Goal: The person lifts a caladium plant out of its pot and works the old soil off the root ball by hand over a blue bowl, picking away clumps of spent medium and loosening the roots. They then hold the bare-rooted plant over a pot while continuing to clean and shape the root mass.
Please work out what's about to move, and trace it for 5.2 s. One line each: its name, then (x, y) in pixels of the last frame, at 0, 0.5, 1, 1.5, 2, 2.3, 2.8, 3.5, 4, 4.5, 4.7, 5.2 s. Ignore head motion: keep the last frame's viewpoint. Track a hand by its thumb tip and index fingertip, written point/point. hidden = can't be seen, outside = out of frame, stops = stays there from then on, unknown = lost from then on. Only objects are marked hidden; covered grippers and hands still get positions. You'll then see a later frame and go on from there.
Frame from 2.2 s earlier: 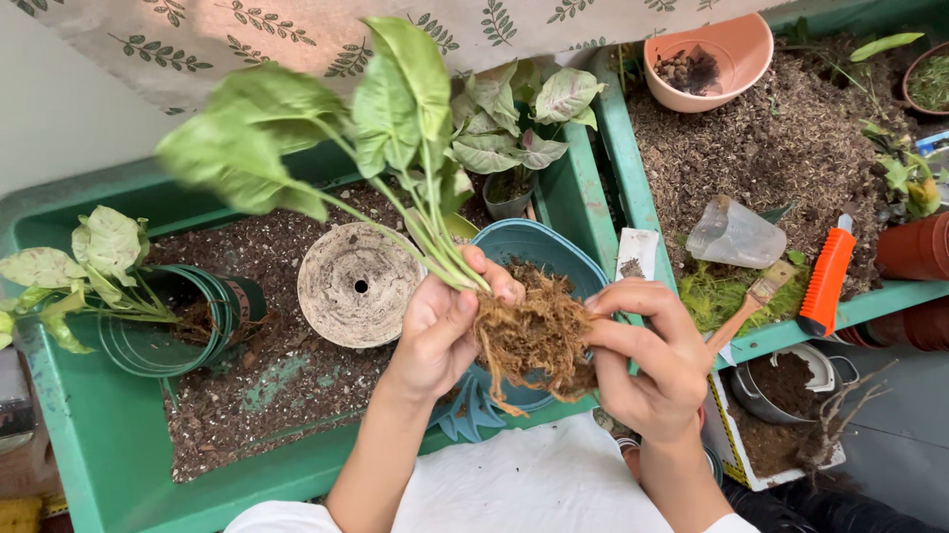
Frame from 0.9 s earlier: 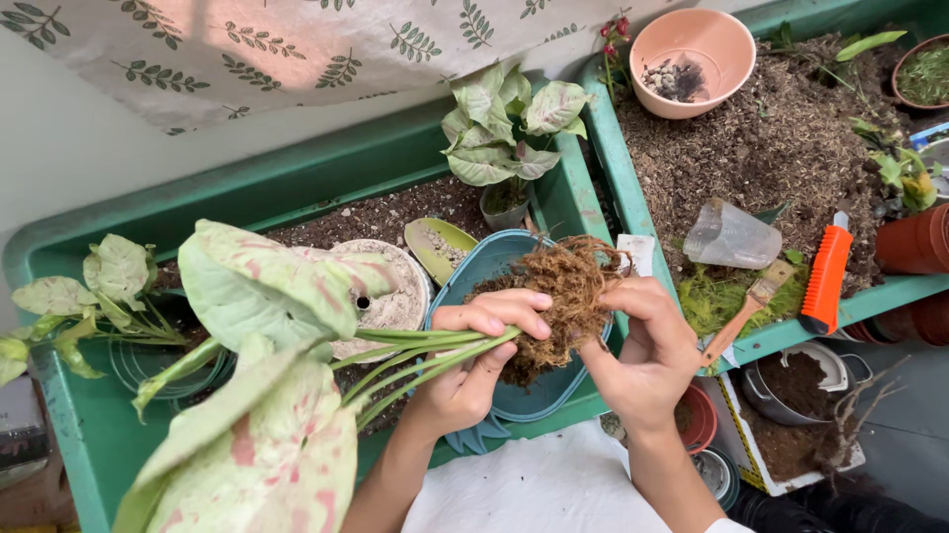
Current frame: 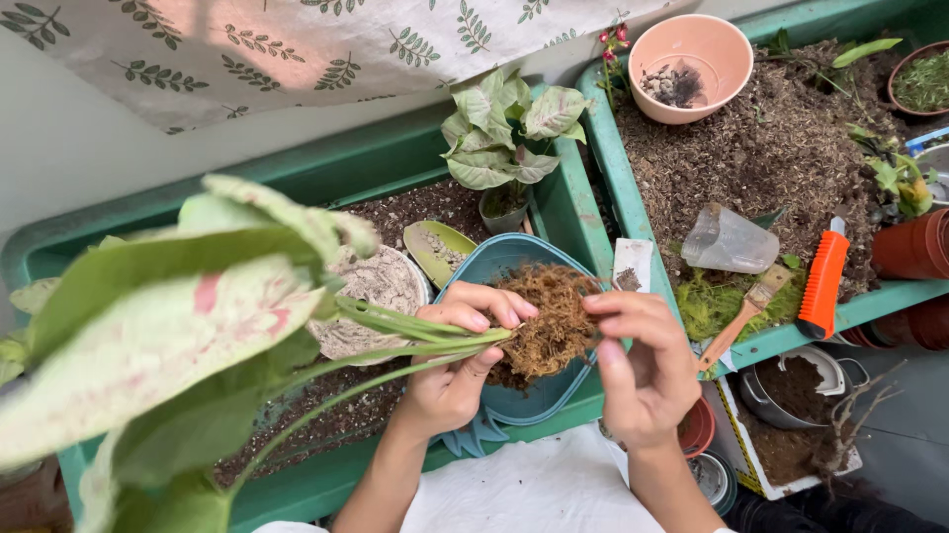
caladium plant with pink-speckled leaves and brown root ball: (408, 329) (407, 311) (409, 321) (438, 361) (421, 397) (431, 398) (420, 393) (365, 324) (340, 281) (401, 273) (407, 268) (427, 259)
left hand: (500, 353)/(483, 324) (495, 343)/(483, 313) (498, 313)/(475, 292) (526, 334)/(503, 323) (530, 354)/(499, 345) (530, 359)/(508, 349) (526, 365)/(500, 348) (460, 348)/(442, 320) (413, 318)/(407, 269) (469, 323)/(471, 284) (464, 325)/(472, 282) (476, 316)/(486, 282)
right hand: (595, 335)/(602, 321) (584, 339)/(595, 326) (546, 361)/(563, 355) (585, 337)/(579, 311) (603, 347)/(624, 329) (592, 349)/(602, 322) (604, 355)/(617, 334) (713, 358)/(726, 337) (603, 355)/(606, 303) (553, 353)/(540, 322) (564, 358)/(566, 343) (561, 378)/(545, 335)

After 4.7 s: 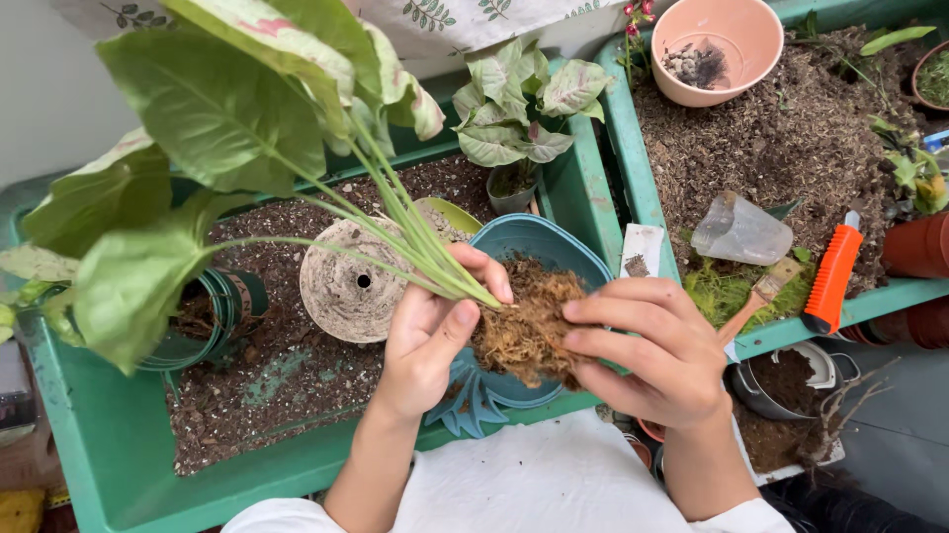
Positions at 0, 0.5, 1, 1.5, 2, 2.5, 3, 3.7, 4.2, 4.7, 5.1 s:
caladium plant with pink-speckled leaves and brown root ball: (415, 244) (436, 236) (447, 244) (444, 236) (445, 225) (365, 230) (384, 283) (389, 316) (364, 284) (374, 299) (445, 341)
left hand: (473, 306)/(482, 262) (485, 297)/(495, 262) (485, 307)/(502, 267) (486, 293)/(499, 259) (485, 284)/(496, 249) (416, 272)/(422, 219) (448, 319)/(453, 251) (470, 349)/(468, 279) (413, 318)/(414, 243) (448, 326)/(472, 271) (481, 323)/(506, 277)
right hand: (573, 343)/(577, 328) (567, 363)/(555, 319) (588, 363)/(579, 330) (588, 367)/(583, 330) (565, 366)/(569, 354) (623, 318)/(648, 304) (584, 327)/(581, 302) (580, 322)/(586, 301) (616, 309)/(624, 295) (592, 321)/(591, 291) (550, 310)/(561, 283)

